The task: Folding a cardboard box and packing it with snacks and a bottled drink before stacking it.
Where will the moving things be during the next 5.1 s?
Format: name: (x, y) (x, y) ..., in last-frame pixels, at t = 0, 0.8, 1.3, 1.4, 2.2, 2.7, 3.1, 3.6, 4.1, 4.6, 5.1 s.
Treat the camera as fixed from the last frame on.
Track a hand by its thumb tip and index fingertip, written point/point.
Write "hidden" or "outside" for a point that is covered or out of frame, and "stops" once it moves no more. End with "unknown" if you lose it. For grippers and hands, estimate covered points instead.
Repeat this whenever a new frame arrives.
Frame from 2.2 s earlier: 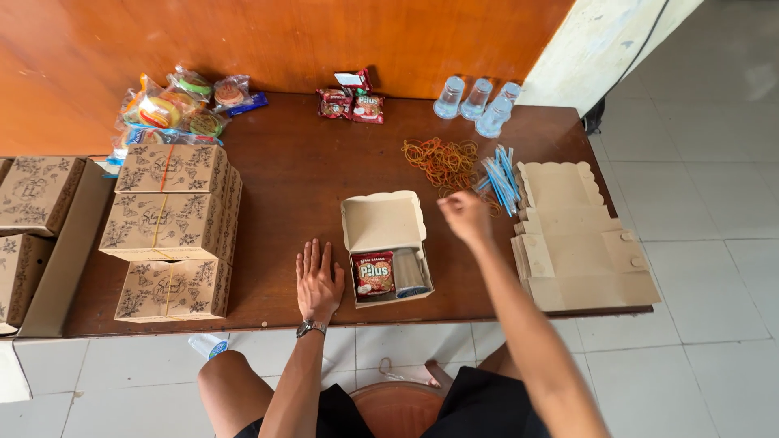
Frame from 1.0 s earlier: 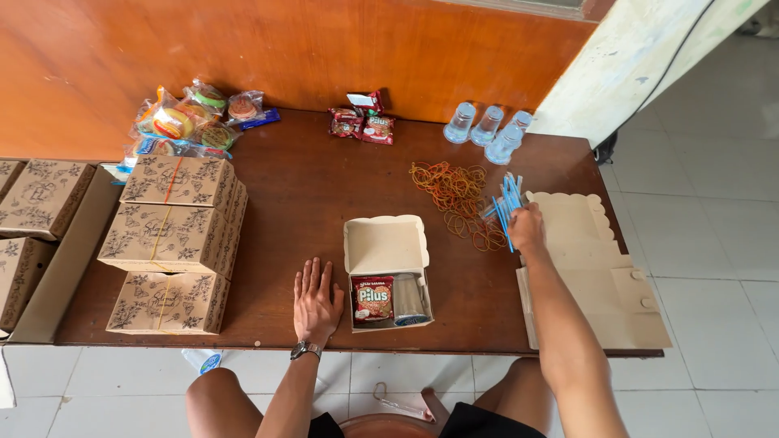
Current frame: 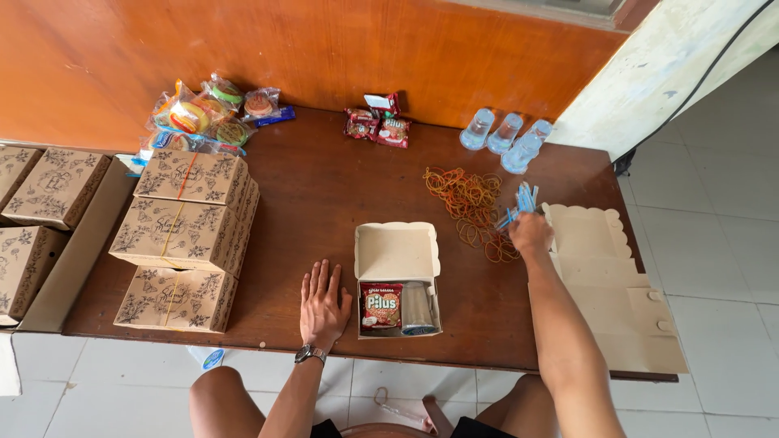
floral-print cardboard box: (398, 291) (398, 291) (398, 291) (398, 291) (398, 291) (398, 291) (398, 293) (400, 300) (399, 303) (398, 318) (396, 318)
blue wrapped straw: hidden (500, 221) (411, 263) (392, 280) (386, 300) (394, 301) (394, 301) (394, 301) (394, 301) hidden hidden
left hand: (342, 291)/(338, 266) (342, 289)/(337, 263) (342, 289)/(336, 265) (342, 288)/(336, 266) (340, 290)/(335, 266) (329, 269)/(335, 262) (358, 265)/(358, 256) (353, 289)/(355, 270) (342, 296)/(356, 279) (362, 300)/(361, 289) (369, 334)/(360, 304)
right hand: (514, 223)/(518, 226) (503, 233)/(501, 228) (423, 267)/(419, 263) (407, 278)/(404, 280) (400, 300)/(393, 295) (455, 269)/(458, 256) (435, 257)/(439, 246) (438, 282)/(437, 278) (448, 283)/(438, 276) (434, 295)/(429, 283) (434, 319)/(436, 294)

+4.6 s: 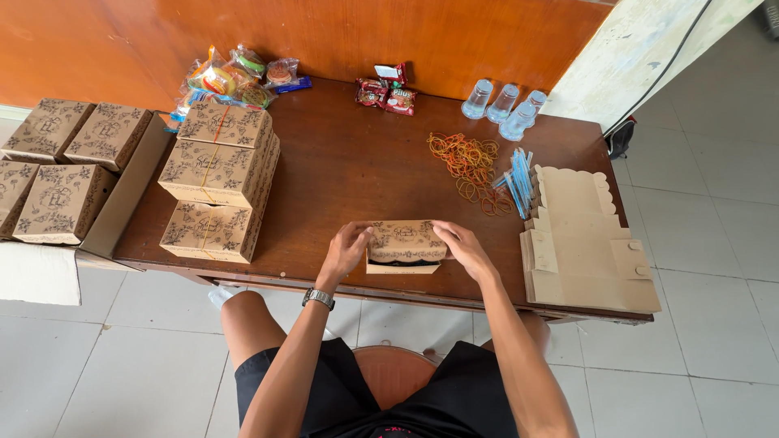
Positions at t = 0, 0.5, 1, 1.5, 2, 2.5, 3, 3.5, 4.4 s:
left hand: (373, 230)/(373, 226) (379, 256)/(372, 234) (373, 257)/(368, 232) (369, 252)/(369, 224) (403, 240)/(400, 216) (397, 253)/(372, 213) (403, 263)/(369, 211) (361, 228)/(351, 209) (380, 233)/(368, 209)
right hand: (435, 227)/(432, 221) (435, 252)/(438, 233) (439, 254)/(439, 237) (435, 253)/(437, 236) (403, 238)/(406, 216) (399, 259)/(433, 218) (401, 266)/(439, 220) (444, 245)/(450, 222) (429, 239)/(438, 219)

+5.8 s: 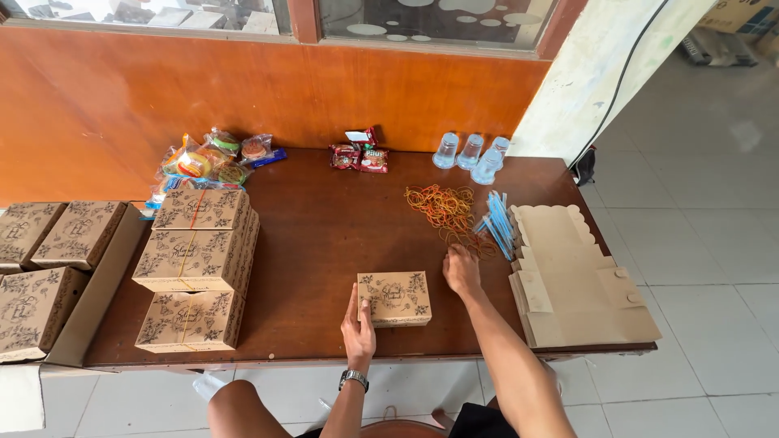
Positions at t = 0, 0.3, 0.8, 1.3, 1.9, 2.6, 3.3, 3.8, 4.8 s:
yellow rubber band: hidden (461, 259) (440, 299) (456, 310) (454, 312) (448, 327) (452, 332) (439, 316) (438, 298)
left hand: (365, 301)/(356, 282) (365, 300)/(356, 282) (368, 302)/(359, 283) (368, 303)/(359, 284) (366, 301)/(358, 284) (368, 301)/(358, 282) (368, 300)/(358, 282) (369, 298)/(359, 281) (384, 299)/(365, 274)
right hand: (447, 257)/(448, 248) (453, 257)/(454, 251) (447, 299)/(445, 286) (446, 308)/(454, 295) (452, 309)/(462, 295) (458, 319)/(456, 302) (436, 339)/(458, 322) (418, 335)/(449, 297) (416, 316)/(436, 276)

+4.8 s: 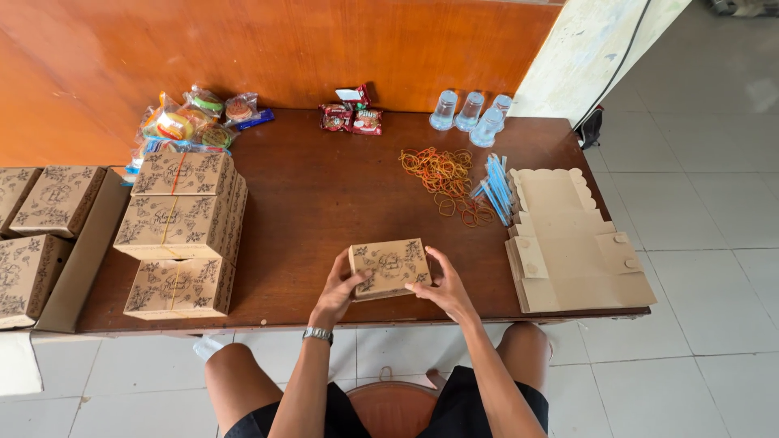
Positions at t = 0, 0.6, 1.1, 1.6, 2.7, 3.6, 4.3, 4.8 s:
floral-print cardboard box: (389, 269) (384, 271) (384, 270) (382, 279) (379, 359) (376, 367) (401, 301) (398, 257)
yellow rubber band: (430, 270) (425, 265) (428, 265) (428, 273) (426, 334) (397, 358) (414, 300) (409, 255)
left hand: (375, 271)/(356, 246) (360, 279)/(350, 246) (361, 277)/(357, 240) (359, 286)/(355, 245) (402, 301)/(409, 301) (377, 319)/(362, 319) (333, 255)/(333, 253) (405, 294)/(400, 291)
right hand: (407, 289)/(428, 248) (411, 284)/(428, 239) (412, 290)/(426, 232) (410, 301)/(421, 238) (426, 378)/(410, 299) (425, 378)/(413, 310) (442, 317)/(444, 266) (426, 271)/(439, 242)

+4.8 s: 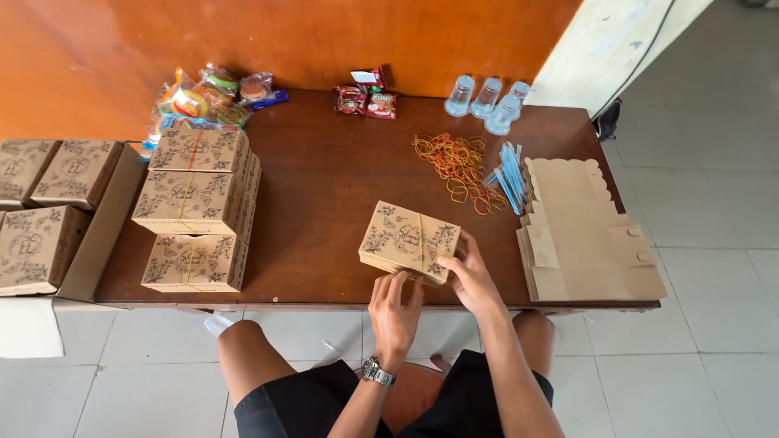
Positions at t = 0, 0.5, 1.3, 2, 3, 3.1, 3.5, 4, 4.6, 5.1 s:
floral-print cardboard box: (410, 242) (413, 241) (413, 244) (408, 264) (396, 263) stops
yellow rubber band: (421, 241) (423, 241) (412, 241) (408, 264) (396, 262) stops
left hand: (417, 278)/(412, 276) (415, 283)/(414, 281) (407, 280)/(407, 277) (380, 257)/(369, 231) (368, 253)/(361, 235) (366, 256)/(361, 239) (367, 257)/(362, 238) (376, 271)/(361, 249) stops
right hand: (439, 258)/(452, 229) (447, 252)/(454, 228) (451, 254)/(454, 229) (443, 268)/(443, 228) (389, 292)/(421, 241) (393, 290)/(420, 243) (402, 288)/(422, 245) (432, 272)/(438, 251) (417, 268)/(436, 242) (403, 279)/(435, 244)

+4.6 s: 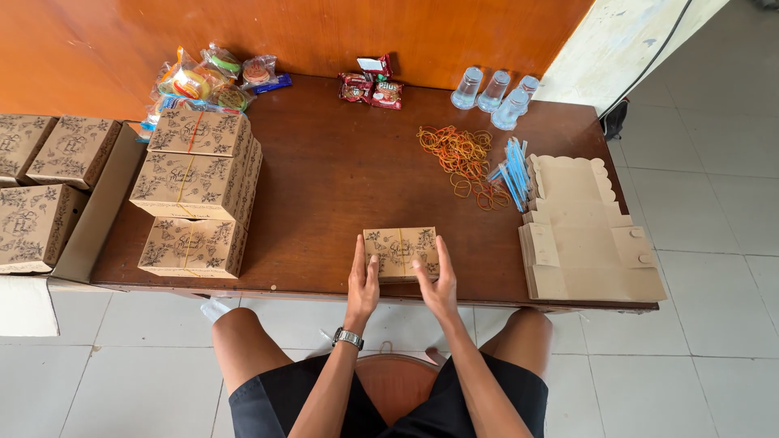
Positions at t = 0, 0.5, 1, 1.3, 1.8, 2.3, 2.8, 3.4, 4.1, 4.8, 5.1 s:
floral-print cardboard box: (400, 253) (400, 254) (400, 256) (399, 256) (387, 257) (243, 253) (167, 244) stops
yellow rubber band: (402, 252) (401, 252) (401, 255) (402, 255) (388, 254) (244, 249) (167, 240) stops
left hand: (373, 254)/(361, 234) (378, 256)/(362, 234) (371, 264)/(360, 244) (367, 265)/(352, 249) (355, 267)/(346, 250) (198, 268)/(190, 251) (107, 255)/(120, 239) (99, 250)/(120, 229) (85, 216)/(141, 212) (123, 218)/(155, 221) (120, 219)/(150, 221)
right hand: (417, 261)/(438, 236) (403, 271)/(437, 237) (433, 263)/(440, 245) (433, 263)/(438, 246) (418, 268)/(427, 252) (264, 270)/(294, 238) (184, 267)/(222, 232) (185, 266)/(222, 231) (211, 225)/(234, 206) (206, 226)/(232, 209) (203, 220)/(228, 204)

